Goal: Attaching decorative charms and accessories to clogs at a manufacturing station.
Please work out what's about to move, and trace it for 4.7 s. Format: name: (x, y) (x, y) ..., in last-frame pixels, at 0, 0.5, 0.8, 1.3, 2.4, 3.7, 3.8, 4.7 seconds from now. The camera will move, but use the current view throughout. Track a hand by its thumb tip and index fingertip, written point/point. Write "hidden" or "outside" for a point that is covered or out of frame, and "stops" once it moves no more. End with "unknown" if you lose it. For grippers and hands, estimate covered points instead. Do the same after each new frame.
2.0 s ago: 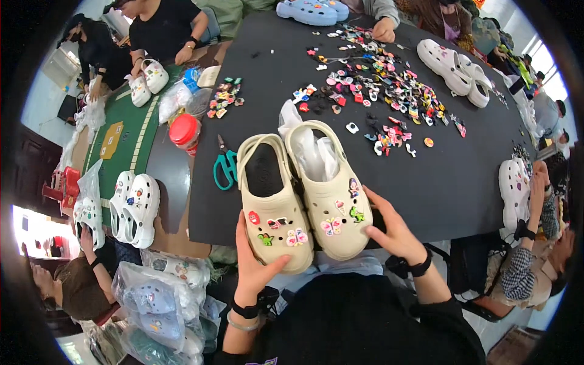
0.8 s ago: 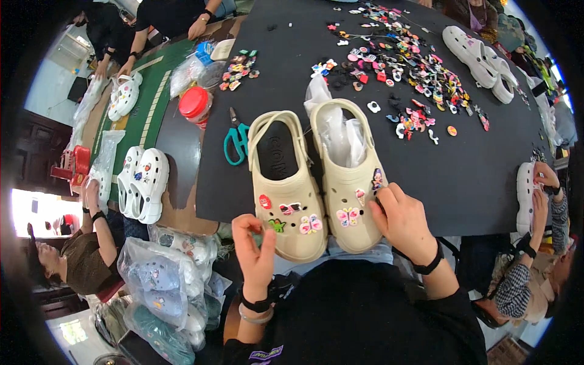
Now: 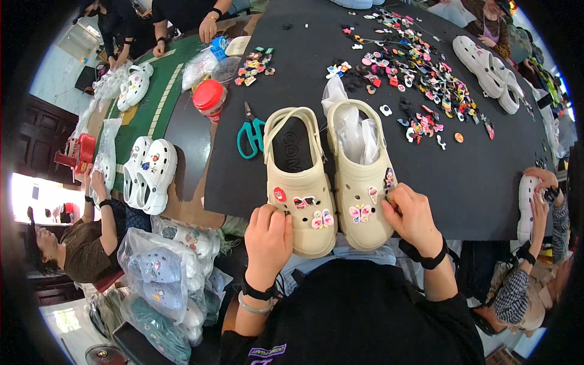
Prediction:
round red charm: (279, 194) (279, 194) (276, 188) (277, 183) (300, 227) (346, 253) (344, 246) (391, 207)
purple-haired doll charm: (390, 178) (390, 178) (390, 178) (391, 172) (390, 172) (351, 233) (351, 237) (277, 195)
left hand: (289, 217)/(282, 217) (278, 208)/(269, 210) (280, 194)/(268, 197) (275, 186)/(272, 195) (287, 223)/(296, 225) (336, 253)/(348, 246) (338, 250)/(348, 242) (270, 197)/(269, 192)
right hand: (384, 204)/(395, 204) (397, 202)/(400, 202) (382, 181)/(394, 187) (388, 177)/(396, 183) (383, 179)/(399, 183) (348, 248)/(361, 224) (347, 253)/(360, 232) (384, 218)/(388, 208)

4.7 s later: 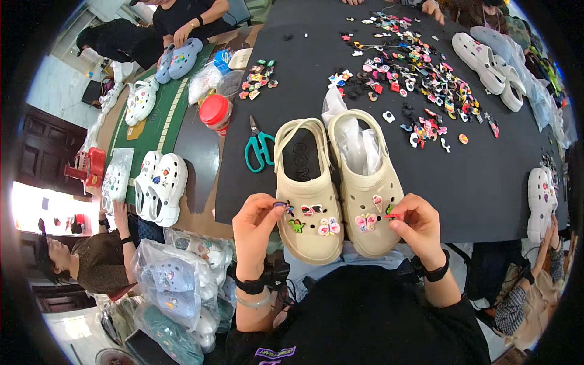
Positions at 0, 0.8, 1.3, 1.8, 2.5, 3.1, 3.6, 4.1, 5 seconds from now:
round red charm: (394, 215) (397, 210) (397, 184) (392, 185) (388, 187) (390, 185) (383, 187) (391, 186) (391, 186)
purple-haired doll charm: (284, 207) (295, 201) (294, 201) stops
left hand: (278, 209)/(277, 203) (291, 205)/(291, 180) (290, 212)/(293, 174) (310, 229)/(280, 195) unknown
right hand: (389, 225)/(392, 215) (398, 217)/(401, 206) (402, 194)/(401, 186) (397, 188)/(395, 181) (393, 187)/(381, 166) (394, 187)/(383, 169) (390, 188)/(378, 170) outside/(412, 337) outside/(427, 323)

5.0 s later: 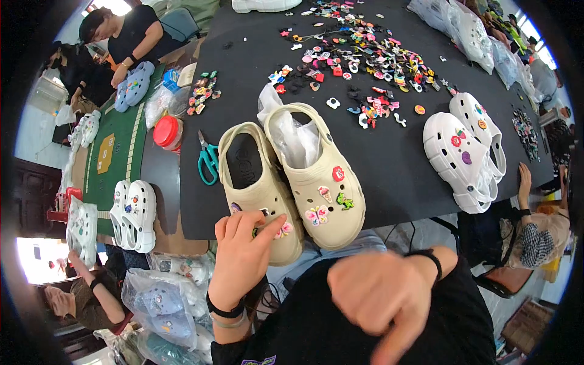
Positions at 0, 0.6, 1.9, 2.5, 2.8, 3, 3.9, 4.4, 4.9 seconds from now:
pink butterfly charm: (283, 228) (281, 227) (272, 232) (309, 295) (291, 272) (302, 267) (333, 220) (333, 225) (353, 216)
pink butterfly charm: (317, 215) (313, 214) (314, 205) hidden hidden hidden (284, 230) stops
left hand: (264, 239)/(280, 218) (290, 224)/(273, 225) (262, 223)/(264, 225) (303, 289)/(303, 282) (285, 267)/(280, 265) (295, 267)/(290, 258) (276, 231)/(275, 226) (278, 232)/(275, 225) (282, 210)/(269, 155)
right hand: outside/(393, 314) (314, 222)/(332, 213) (320, 200)/(331, 209) (308, 278)/(309, 280) (302, 281)/(299, 265) (306, 278)/(303, 259) (339, 232)/(344, 217) (335, 236)/(340, 221) (355, 220)/(363, 209)

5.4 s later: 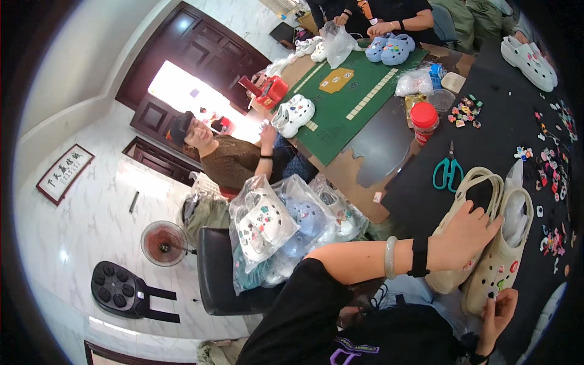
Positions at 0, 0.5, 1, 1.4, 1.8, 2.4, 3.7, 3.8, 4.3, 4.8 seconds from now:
pink butterfly charm: (491, 296) (491, 295) (488, 296) (455, 285) (461, 288) (467, 286) hidden hidden (513, 332) (487, 278)
pink butterfly charm: (468, 265) (468, 262) (464, 263) (464, 261) (464, 265) (458, 263) (456, 262) (458, 262) (463, 264) (463, 264)
left hand: (467, 259)/(496, 217) (464, 262)/(479, 227) (465, 265)/(488, 220) (460, 257)/(470, 194) (456, 264)/(468, 204) (451, 257)/(450, 203) (453, 258)/(449, 203) (457, 258)/(453, 203) (449, 269)/(460, 220) (456, 297)/(467, 290)
right hand: (492, 298)/(498, 297) (494, 296)/(501, 295) (491, 297)/(498, 296) (459, 293)/(460, 283) (458, 298)/(460, 286) (457, 297)/(465, 288) unknown

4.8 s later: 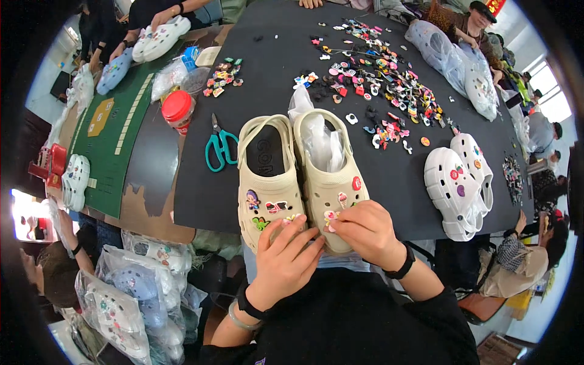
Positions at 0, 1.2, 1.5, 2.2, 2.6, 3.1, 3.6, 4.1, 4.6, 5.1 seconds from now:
pair of beige clogs: (302, 186) (302, 186) (302, 186) (302, 186) (309, 195) (204, 185) (116, 166) stops
pair of white clogs with fruit charms: (459, 186) (459, 186) (459, 186) (459, 186) (459, 186) (459, 186) (459, 186) (459, 186) (464, 186) (394, 181)
left hand: (317, 252)/(321, 240) (315, 256)/(328, 241) (318, 259)/(331, 243) (298, 228)/(290, 190) (304, 195)/(308, 169) (158, 160)/(166, 153) (103, 161)/(100, 156) (159, 198)/(145, 180) (229, 217)/(203, 197) (241, 220)/(214, 198)
right hand: (341, 232)/(340, 224) (353, 243)/(344, 226) (358, 242)/(347, 226) (372, 232)/(382, 217) (378, 222)/(388, 205) (385, 220)/(391, 205) (378, 215)/(387, 199) (477, 207)/(490, 196) (463, 200)/(469, 195) (430, 202)/(433, 189)

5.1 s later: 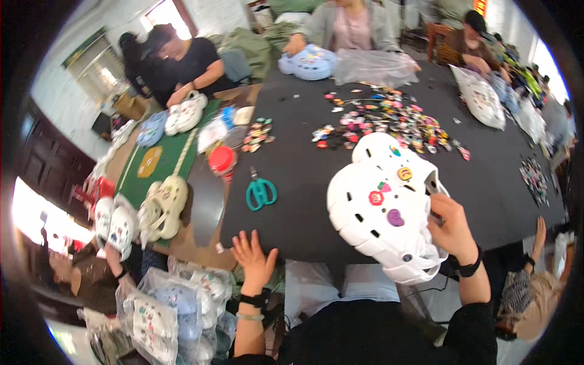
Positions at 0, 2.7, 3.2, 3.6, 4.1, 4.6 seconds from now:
pair of white clogs with fruit charms: (387, 205) (286, 212) stops
bagged pair of light blue clogs: (173, 301) (178, 301) (169, 304) (177, 264) (467, 175) hidden
left hand: (276, 252)/(254, 232) (193, 320)/(200, 318) (185, 330)/(186, 320) (214, 320)/(214, 294) (357, 295)/(346, 249) (195, 353)/(189, 355)
right hand: (427, 219)/(428, 208) (489, 194)/(485, 184) (458, 208)/(449, 199) (363, 293)/(341, 228) (489, 212)/(506, 199) (487, 160)/(489, 150)

